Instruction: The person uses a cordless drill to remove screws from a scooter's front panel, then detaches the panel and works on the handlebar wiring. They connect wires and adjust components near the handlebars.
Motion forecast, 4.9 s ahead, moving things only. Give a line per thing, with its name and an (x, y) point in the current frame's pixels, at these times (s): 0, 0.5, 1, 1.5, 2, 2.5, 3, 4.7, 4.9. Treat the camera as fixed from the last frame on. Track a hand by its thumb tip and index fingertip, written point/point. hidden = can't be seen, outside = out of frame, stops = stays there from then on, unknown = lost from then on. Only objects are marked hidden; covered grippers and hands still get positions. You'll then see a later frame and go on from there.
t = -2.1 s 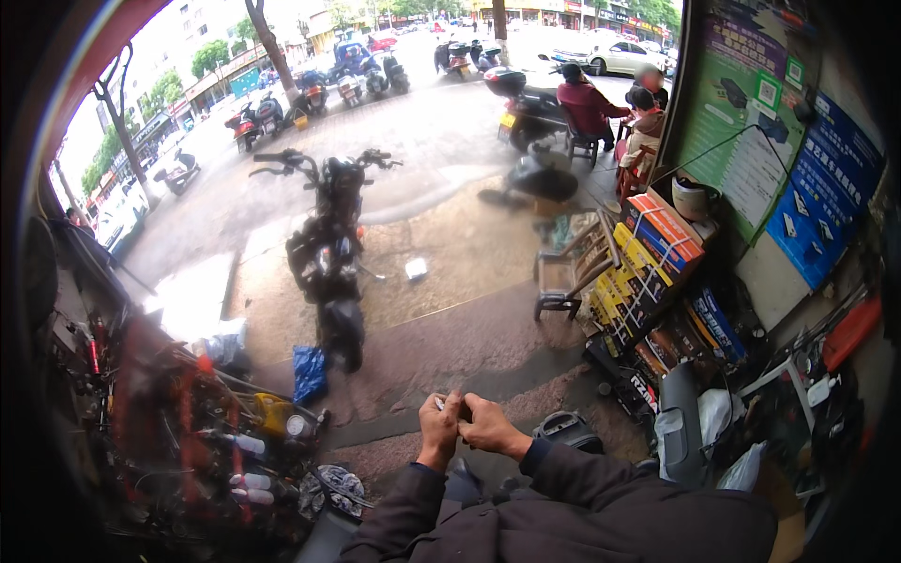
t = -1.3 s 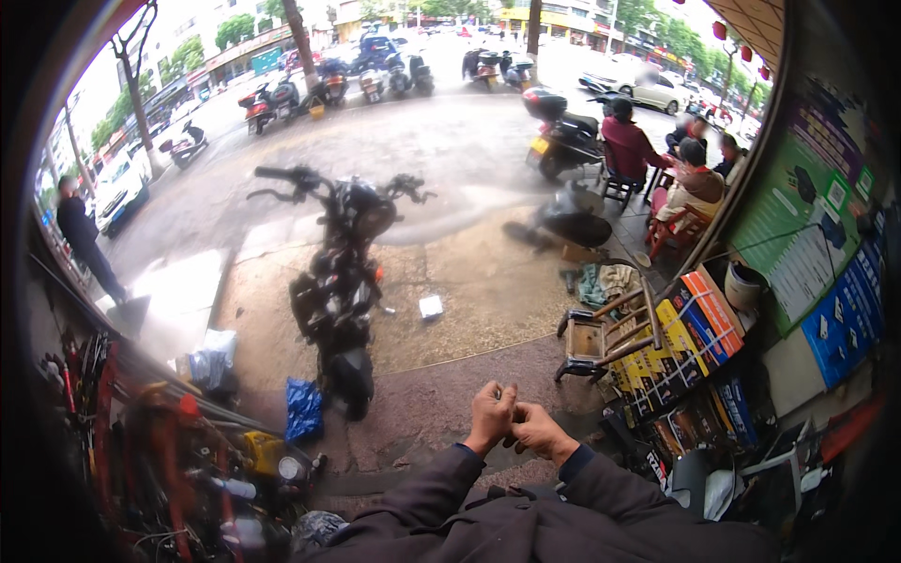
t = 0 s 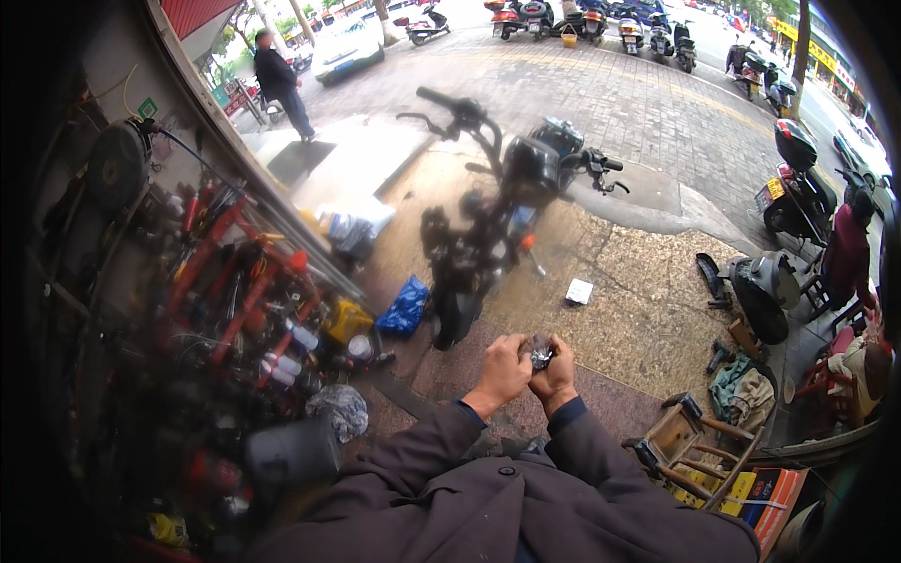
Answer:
small clear plastic bag: (539, 356) (552, 352) (563, 352) (560, 362) (508, 345) (448, 356) (448, 356) (448, 356) hidden
handful of small metal screws and clips: (541, 360) (552, 358) (556, 360) (557, 367) (553, 355) (527, 334) (510, 341) (485, 368) (541, 368)
left hand: (525, 353)/(525, 336) (537, 347)/(539, 334) (553, 350)/(556, 340) (549, 349)/(546, 342) (496, 344)/(492, 339) (486, 323)/(511, 322) (497, 322)/(518, 312) (478, 344)/(503, 350) (553, 341)/(565, 348)
right hand: (553, 334)/(537, 332) (558, 334)/(541, 330) (557, 340)/(548, 340) (553, 342)/(544, 344) (555, 333)/(549, 344) (551, 308)/(521, 314) (542, 309)/(515, 307) (568, 455)/(566, 458) (612, 458)/(609, 461)

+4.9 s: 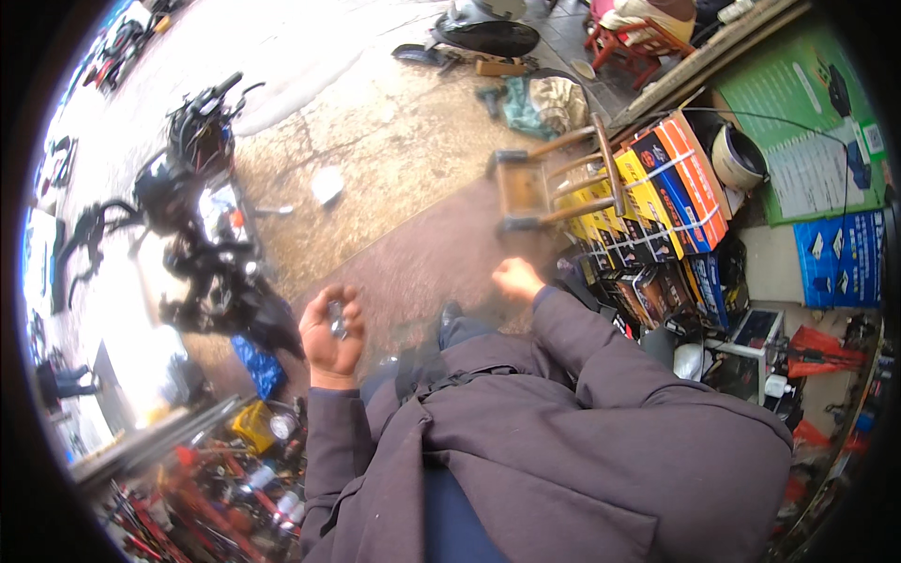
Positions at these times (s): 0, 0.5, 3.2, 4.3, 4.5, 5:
teal and black cordless drill: (491, 99) (491, 99) hidden (334, 179) (334, 183) (332, 189)
handful of small metal screws and clips: (338, 324) hidden (398, 139) (302, 229) stops
left hand: (317, 292)/(331, 284) (406, 164)/(405, 181) (400, 146)/(405, 149) (297, 231)/(302, 233) (295, 230)/(300, 231) (292, 235)/(294, 233)
right hand: (497, 276)/(499, 280) (549, 296)/(545, 301) (516, 92)/(520, 88) (332, 186)/(332, 187) (331, 191)/(333, 192) (330, 197)/(331, 198)

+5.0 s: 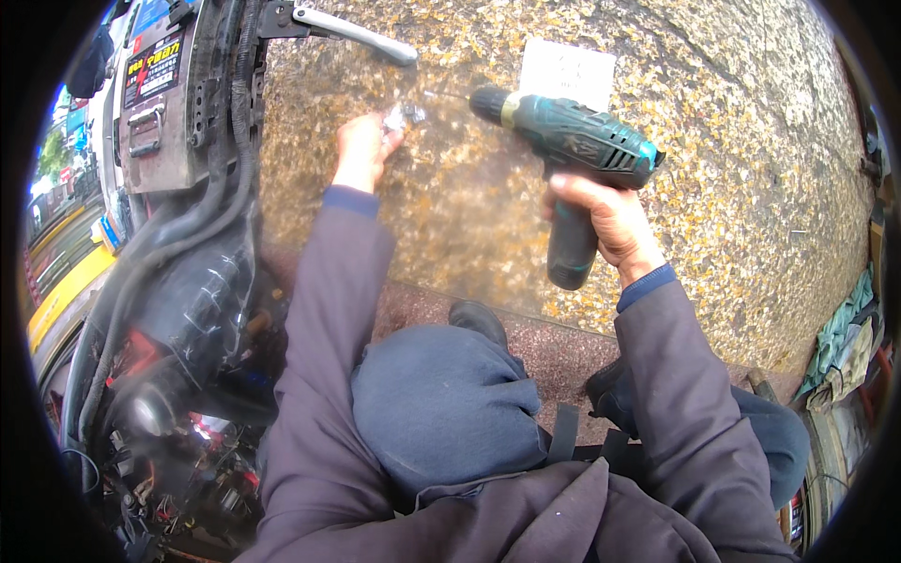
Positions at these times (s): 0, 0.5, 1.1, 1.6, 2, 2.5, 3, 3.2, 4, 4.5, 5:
teal and black cordless drill: (580, 144) (553, 156) (516, 166) (475, 174) (452, 177) (438, 184) (422, 189) (405, 182) (383, 190) (377, 189) (375, 179)
small metal screw: hidden hidden (370, 129) (340, 150) (324, 163) (317, 173) (308, 173) (291, 168) (268, 174) (266, 176) hidden
left hand: (377, 117)/(386, 113) (379, 127)/(382, 117) (358, 124)/(367, 123) (327, 146)/(333, 143) (308, 160)/(316, 158) (304, 166)/(311, 166) (292, 169)/(301, 166) (279, 172)/(288, 166) (274, 176)/(270, 172) stops
right hand: (554, 183)/(553, 170) (531, 193)/(530, 184) (492, 206)/(492, 204) (456, 214)/(456, 214) (440, 211)/(436, 217) (423, 224)/(422, 225) (400, 219)/(408, 222) (381, 219)/(398, 222) (359, 221)/(379, 224) (356, 222)/(379, 231) (355, 217)/(370, 221)

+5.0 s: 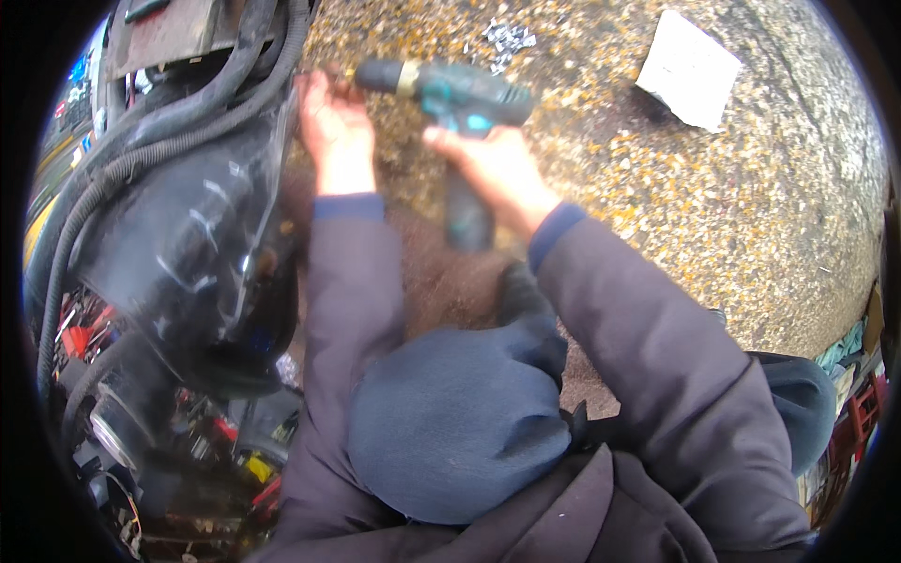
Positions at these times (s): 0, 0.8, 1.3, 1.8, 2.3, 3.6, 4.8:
teal and black cordless drill: (465, 97) (655, 139) (687, 147) (854, 362) hidden hidden hidden
left hand: (316, 72)/(311, 73) (486, 74)/(477, 65) (449, 51)/(443, 38) unknown
right hand: (429, 139)/(443, 149) (621, 169)/(621, 176) (653, 171)/(648, 175) (832, 410)/(813, 392) unknown

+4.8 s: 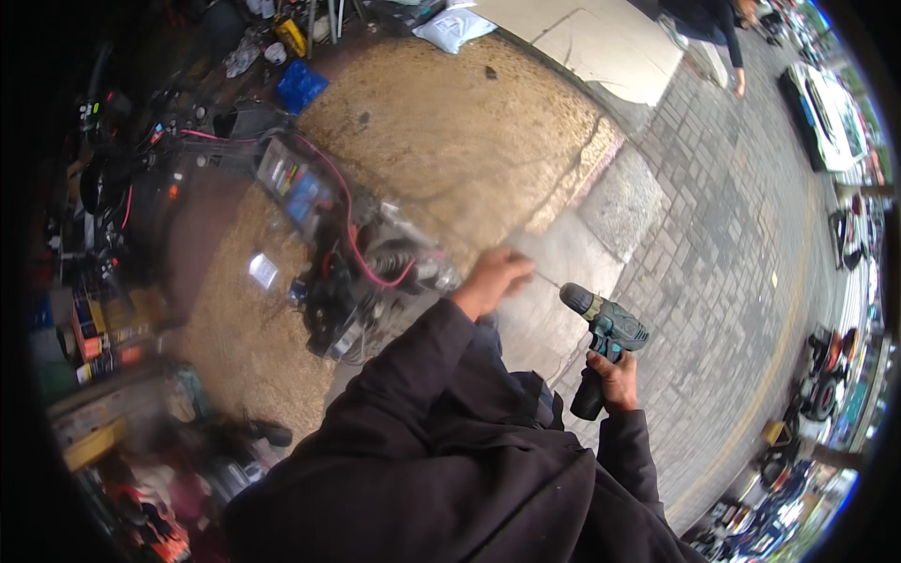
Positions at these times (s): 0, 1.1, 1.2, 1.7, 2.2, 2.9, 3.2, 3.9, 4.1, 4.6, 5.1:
teal and black cordless drill: (612, 328) (435, 38) (426, 34) (361, 45) (337, 89) (329, 94) (333, 98) (347, 82) (357, 66) (390, 25) (470, 6)
small metal screw: (532, 272) (361, 95) (351, 82) (312, 87) (304, 129) (299, 136) hidden hidden hidden hidden hidden
left hand: (530, 263)/(526, 265) (353, 97)/(358, 95) (344, 86)/(348, 84) (309, 87)/(312, 87) (304, 123)/(305, 131) (302, 134)/(303, 134) (305, 145)/(301, 153) (314, 129)/(316, 131) (320, 121)/(319, 122) (336, 106)/(333, 106) (346, 121)/(338, 120)
right hand: (591, 353)/(597, 353) (436, 51)/(431, 50) (424, 48)/(419, 49) (362, 46)/(361, 54) (337, 94)/(338, 95) (328, 98)/(329, 100) (331, 102)/(333, 108) (348, 87)/(347, 89) (359, 70)/(357, 74) (399, 28)/(394, 31) (486, 17)/(464, 20)

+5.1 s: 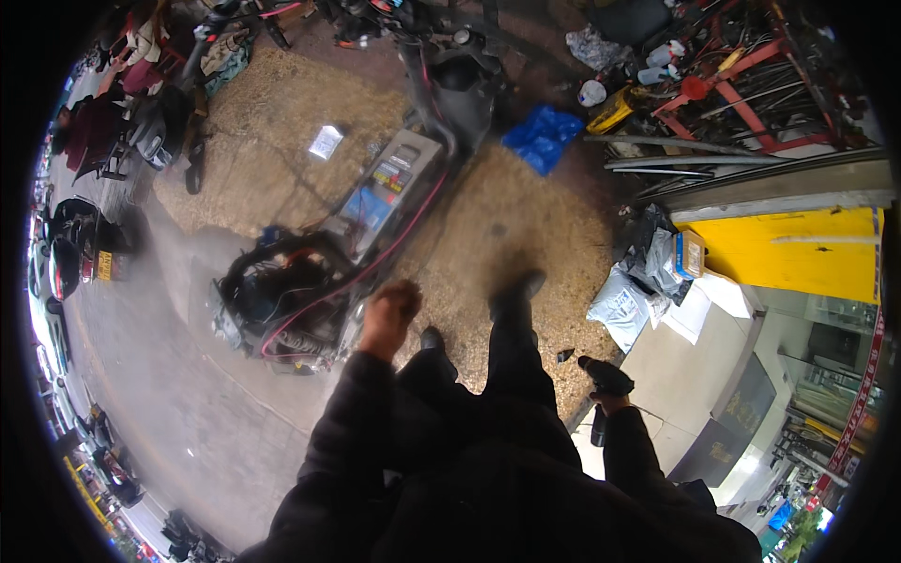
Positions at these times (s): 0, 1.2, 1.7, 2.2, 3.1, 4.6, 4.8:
teal and black cordless drill: (607, 379) (378, 404) (232, 372) (199, 310) (219, 217) (303, 192) (303, 192)
left hand: (403, 299)/(406, 287) (222, 466)/(229, 469) (190, 447)/(196, 450) (146, 344)/(149, 347) (186, 172)/(185, 175) (256, 162)/(257, 164) (231, 153)/(233, 156)
right hand: (588, 399)/(589, 373) (372, 432)/(387, 415) (231, 393)/(237, 377) (190, 330)/(200, 319) (207, 213)/(210, 216) (251, 192)/(254, 193) (234, 199)/(236, 199)

